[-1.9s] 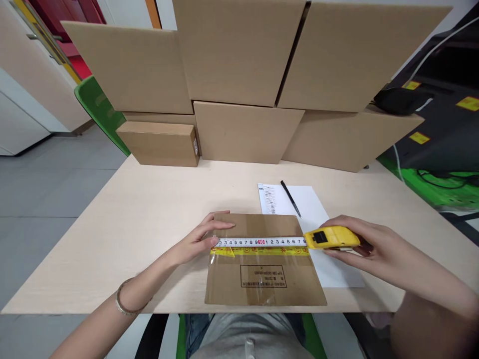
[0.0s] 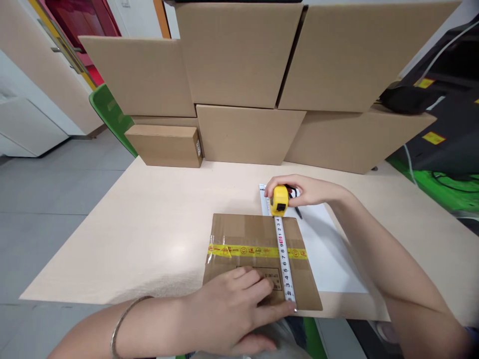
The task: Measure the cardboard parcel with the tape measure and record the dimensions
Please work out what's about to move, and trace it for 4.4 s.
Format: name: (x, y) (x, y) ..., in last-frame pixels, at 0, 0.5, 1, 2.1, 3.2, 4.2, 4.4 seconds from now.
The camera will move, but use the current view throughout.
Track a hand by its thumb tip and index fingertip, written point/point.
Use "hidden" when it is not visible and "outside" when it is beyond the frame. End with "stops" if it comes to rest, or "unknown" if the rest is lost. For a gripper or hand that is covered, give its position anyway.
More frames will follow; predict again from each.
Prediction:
cardboard parcel with yellow tape: (259, 258) (258, 258) (251, 260) (261, 236) (263, 235) (254, 249) (254, 250)
yellow tape measure: (280, 200) (321, 283) (349, 252) (257, 216) (268, 216) (271, 244) (269, 244)
left hand: (282, 356)/(293, 304) (224, 263)/(231, 237) (194, 225)/(206, 203) (216, 265)/(216, 220) (215, 264)/(202, 207) (215, 217)/(222, 215) unknown
right hand: (286, 206)/(270, 202) (328, 293)/(308, 267) (346, 256)/(333, 247) (261, 227)/(241, 209) (270, 227)/(255, 210) (267, 244)/(268, 233) (274, 232)/(275, 227)

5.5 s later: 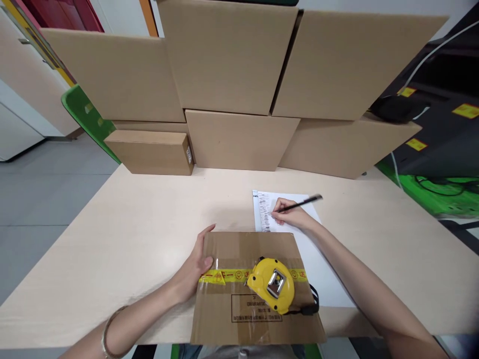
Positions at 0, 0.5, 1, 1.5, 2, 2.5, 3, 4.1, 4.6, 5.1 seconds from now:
yellow tape measure: (272, 284) (272, 284) (272, 284) (272, 284) (272, 284) (272, 284) (270, 287) (327, 264) (331, 263) (213, 266)
black pen: (299, 204) (297, 203) (296, 202) (296, 204) (287, 203) (290, 213) stops
left hand: (210, 254)/(214, 226) (210, 254)/(214, 228) (210, 254)/(215, 228) (210, 254)/(215, 228) (211, 253)/(215, 228) (215, 260)/(225, 250) (223, 274)/(225, 247) (211, 258)/(226, 245) (210, 256)/(224, 245) (194, 247)/(216, 238)
right hand: (268, 211)/(275, 214) (268, 212)/(266, 211) (267, 213)/(266, 212) (267, 214)/(266, 213) (285, 215)/(295, 227) (291, 256)/(283, 245) (262, 301)/(266, 264) (325, 274)/(310, 249) (334, 274)/(320, 249) (222, 268)/(196, 255)

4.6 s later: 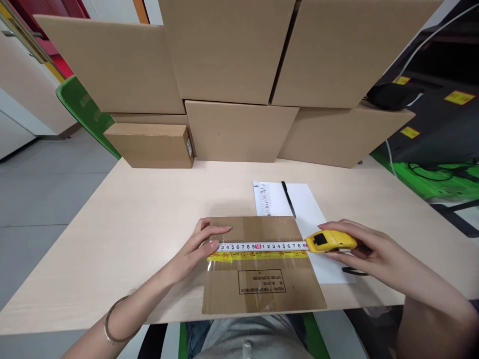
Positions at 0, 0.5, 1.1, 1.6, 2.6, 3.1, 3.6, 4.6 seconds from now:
cardboard parcel with yellow tape: (260, 262) (262, 268) (257, 264) (261, 260) (261, 260) (259, 262) (255, 274) (268, 244)
yellow tape measure: (330, 240) (221, 245) (311, 304) (285, 214) (280, 198) (320, 300) (336, 249) (262, 227)
left hand: (216, 240)/(229, 230) (200, 232)/(220, 225) (281, 352)/(271, 309) (293, 358)/(308, 308) (293, 356)/(304, 306) (278, 347)/(275, 278) (202, 239)/(208, 211) (226, 280)/(216, 228)
right hand: (333, 251)/(319, 230) (229, 248)/(203, 237) (324, 308)/(304, 310) (289, 216)/(274, 214) (284, 202)/(269, 196) (335, 301)/(312, 289) (335, 253)/(319, 245) (267, 239)/(247, 219)

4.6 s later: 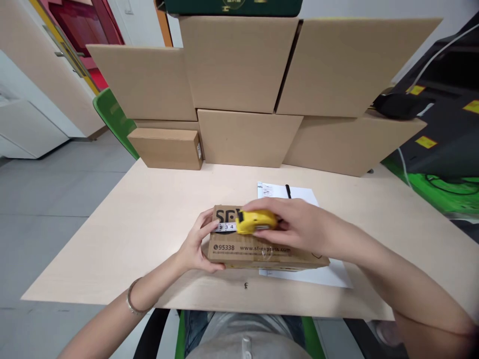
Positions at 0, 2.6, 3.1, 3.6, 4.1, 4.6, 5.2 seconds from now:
cardboard parcel with yellow tape: (265, 242) hidden (252, 258) stops
yellow tape measure: (256, 221) (267, 244) (267, 244) (267, 244) (267, 244) (267, 244) (258, 243)
black pen: (288, 191) (300, 200) (297, 197) (298, 198) (298, 200) (284, 199) (284, 203)
right hand: (260, 234)/(243, 215) (271, 202)/(273, 204) (270, 205)/(269, 204) (270, 206)/(269, 205) (269, 207)/(269, 207) (284, 207)/(296, 220) (253, 251)/(256, 230)

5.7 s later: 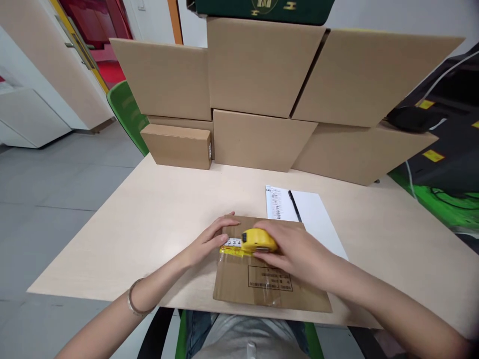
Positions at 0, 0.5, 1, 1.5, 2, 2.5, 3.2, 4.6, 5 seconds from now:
cardboard parcel with yellow tape: (269, 264) (268, 260) (268, 264) (270, 261) (270, 259) (269, 259) (264, 266) (277, 239) (275, 244)
yellow tape measure: (258, 240) (337, 247) (233, 235) (322, 314) (293, 214) (296, 221) (366, 272) (359, 225) (295, 212)
left hand: (227, 237)/(238, 225) (227, 234)/(237, 224) (210, 221)/(235, 222) (269, 320)/(282, 289) (290, 356)/(305, 313) outside/(302, 313) unknown
right hand: (259, 252)/(251, 234) (333, 258)/(327, 248) (238, 242)/(226, 232) (335, 311)/(312, 316) (299, 217)/(281, 217) (301, 226)/(281, 223) (356, 280)/(334, 261) (359, 239)/(347, 222) (279, 227)/(266, 208)

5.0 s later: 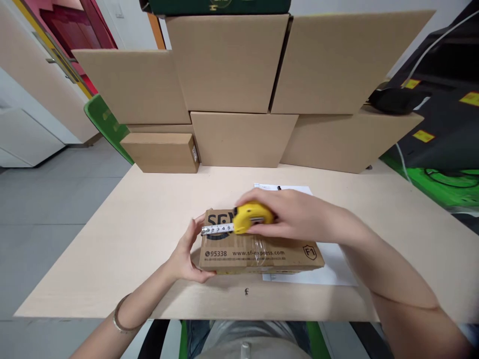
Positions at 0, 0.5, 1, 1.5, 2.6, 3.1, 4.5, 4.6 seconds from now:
cardboard parcel with yellow tape: (259, 245) (256, 255) (250, 258) (249, 258) (251, 266) stops
yellow tape measure: (253, 217) (296, 186) (270, 248) (267, 246) (267, 246) (267, 246) (262, 256) (248, 242)
black pen: (279, 187) (279, 187) (279, 187) (284, 200) (299, 208) (299, 206) (284, 203) (284, 203)
left hand: (214, 277)/(193, 221) (205, 230)/(212, 213) (209, 227)/(215, 227) (212, 229)/(218, 215) (214, 235)/(221, 227) (214, 236)/(221, 228) (199, 228)/(221, 229) (197, 227)/(221, 229)
right hand: (252, 231)/(240, 212) (287, 198)/(289, 168) (266, 246)/(267, 237) (285, 210)/(290, 220) (270, 211)/(269, 211) (269, 212)/(269, 211) (266, 267)/(267, 244) (252, 256)/(252, 229)

